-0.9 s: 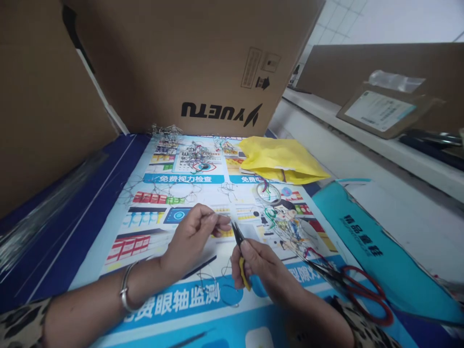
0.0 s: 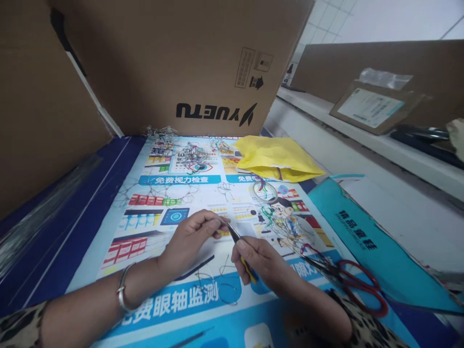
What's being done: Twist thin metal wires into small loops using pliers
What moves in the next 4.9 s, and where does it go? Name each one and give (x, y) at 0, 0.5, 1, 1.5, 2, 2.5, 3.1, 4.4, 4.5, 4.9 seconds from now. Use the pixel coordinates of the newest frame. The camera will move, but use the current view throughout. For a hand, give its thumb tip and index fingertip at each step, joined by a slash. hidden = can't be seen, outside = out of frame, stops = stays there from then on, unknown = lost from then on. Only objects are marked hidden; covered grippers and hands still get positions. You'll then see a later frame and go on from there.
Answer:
needle-nose pliers with yellow handles: (239, 243) (243, 233) (242, 235) (251, 232) (244, 236) (246, 230) (233, 246) (238, 240) stops
thin looped metal wire piece: (222, 220) (232, 232) (235, 241) (232, 236) (227, 241) (228, 238) (221, 224) stops
left hand: (220, 219)/(223, 222) (226, 231)/(234, 231) (229, 238)/(237, 240) (225, 227)/(236, 229) (227, 231)/(229, 239) (225, 225)/(225, 236) (215, 215)/(220, 219) (216, 229)/(222, 234) stops
right hand: (237, 239)/(235, 261) (237, 237)/(227, 250) (229, 245)/(227, 259) (237, 238)/(239, 244) (233, 243)/(231, 249) (235, 237)/(236, 250) (232, 242)/(232, 269) (238, 244)/(242, 261) (238, 243)/(242, 261) (235, 244)/(246, 259)

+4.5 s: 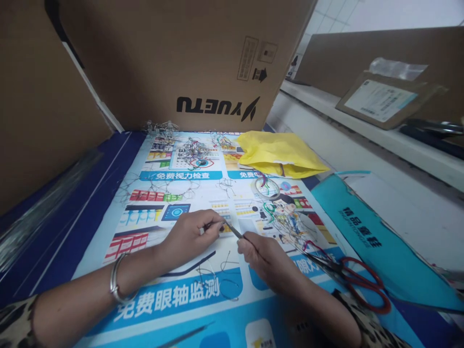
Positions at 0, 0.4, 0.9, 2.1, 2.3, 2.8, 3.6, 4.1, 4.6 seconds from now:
thin looped metal wire piece: (221, 220) (221, 221) (222, 220) (222, 226) (221, 231) (224, 224) stops
right hand: (239, 239)/(244, 257) (236, 240)/(247, 256) (236, 239)/(242, 252) (237, 241)/(244, 247) (237, 243)/(245, 247) (242, 236)/(249, 243) (241, 237)/(248, 245) (238, 237)/(246, 244) (238, 236)/(245, 243)

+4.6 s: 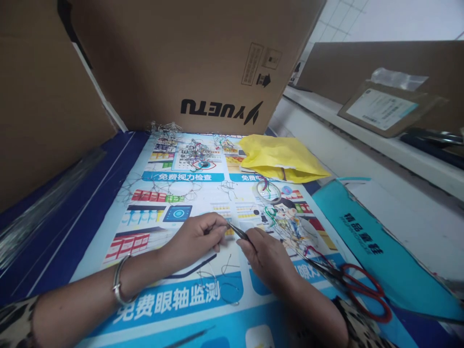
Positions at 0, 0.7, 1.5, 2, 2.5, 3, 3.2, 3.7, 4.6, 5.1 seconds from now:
needle-nose pliers with yellow handles: (243, 235) (244, 235) (241, 239) (240, 245) (242, 239) (244, 239) (242, 240) (237, 246) (237, 251) (241, 244)
thin looped metal wire piece: (226, 223) (227, 224) (224, 228) (220, 236) (223, 220) (223, 228) (221, 233) (218, 240) (218, 246) (222, 239)
left hand: (226, 228)/(228, 233) (226, 228)/(229, 232) (217, 231)/(217, 240) (215, 236)/(210, 246) (218, 213)/(220, 221) (217, 217)/(217, 227) (219, 223)/(218, 233) (219, 231)/(216, 243) (218, 235)/(215, 252) (226, 229)/(223, 238)
right hand: (240, 239)/(246, 247) (241, 238)/(247, 247) (240, 244)/(247, 250) (238, 251)/(248, 255) (240, 243)/(250, 258) (241, 244)/(250, 248) (241, 246)/(251, 243) (235, 252)/(244, 244) (240, 251)/(248, 252) (247, 238)/(253, 247)

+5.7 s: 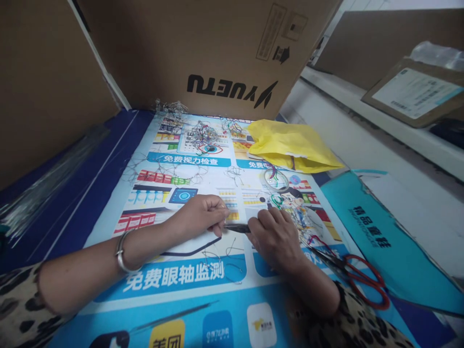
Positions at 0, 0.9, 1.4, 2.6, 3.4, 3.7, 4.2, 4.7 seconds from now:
needle-nose pliers with yellow handles: (244, 228) (248, 236) (249, 231) (234, 235) (237, 231) (235, 234) (235, 237) (237, 234)
left hand: (232, 212)/(224, 221) (231, 220)/(233, 229) (228, 212)/(224, 224) (228, 211)/(223, 225) (228, 207)/(222, 223) (228, 210)/(221, 226) stops
right hand: (250, 225)/(255, 231) (240, 241)/(253, 248) (244, 235)/(256, 241) (240, 234)/(246, 237) (240, 233)/(247, 233) (240, 232)/(247, 236) (243, 231)/(247, 238) (242, 227)/(251, 237)

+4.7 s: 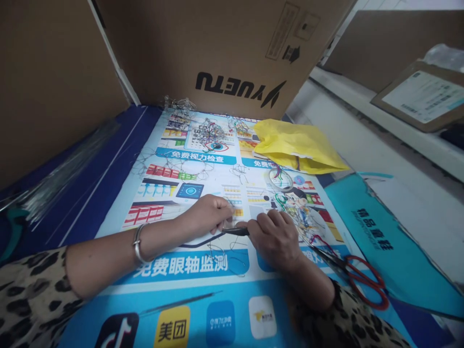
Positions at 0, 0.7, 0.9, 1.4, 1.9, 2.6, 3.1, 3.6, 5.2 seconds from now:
needle-nose pliers with yellow handles: (242, 230) (239, 230) (239, 231) (241, 236) (251, 246) (255, 220) (273, 209) (267, 220) (254, 236)
thin looped metal wire piece: (228, 223) (227, 220) (228, 221) (234, 227) (244, 238) (229, 197) (227, 196) (236, 201) (233, 205)
left hand: (235, 210)/(228, 223) (236, 209)/(227, 223) (236, 209)/(227, 223) (240, 219)/(229, 231) (238, 242)/(235, 248) (225, 196)/(213, 208) (222, 202)/(215, 199) (232, 207)/(229, 202) unknown
right hand: (247, 223)/(256, 233) (248, 225)/(252, 234) (249, 227)/(251, 235) (246, 240)/(249, 243) (241, 248)/(251, 249) (251, 223)/(259, 224) (269, 212)/(270, 213) (265, 226)/(268, 227) (264, 233)/(258, 230)

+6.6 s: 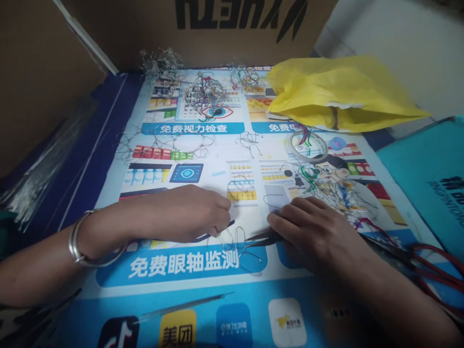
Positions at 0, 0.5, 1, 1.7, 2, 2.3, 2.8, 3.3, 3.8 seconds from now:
needle-nose pliers with yellow handles: (268, 237) (266, 237) (261, 235) (262, 241) (262, 241) (261, 239) (264, 233) (266, 227) (267, 224)
thin looped metal wire piece: (227, 240) (219, 242) (227, 238) (230, 237) (232, 239) (234, 241) (231, 238) (237, 230) (240, 226)
left hand: (218, 228)/(211, 237) (209, 236)/(203, 243) (221, 238)/(223, 232) (218, 238)/(222, 239) (228, 241)/(231, 240) (231, 239)/(230, 246) (231, 233)/(231, 239) (245, 222)/(250, 227) (244, 224)/(242, 223)
right hand: (279, 228)/(273, 228) (278, 227)/(273, 229) (279, 220)/(266, 215) (273, 227)/(266, 226) (271, 227)/(266, 229) (271, 227)/(266, 229) (280, 224)/(269, 218) (273, 223)/(266, 224) (281, 226)/(274, 225)

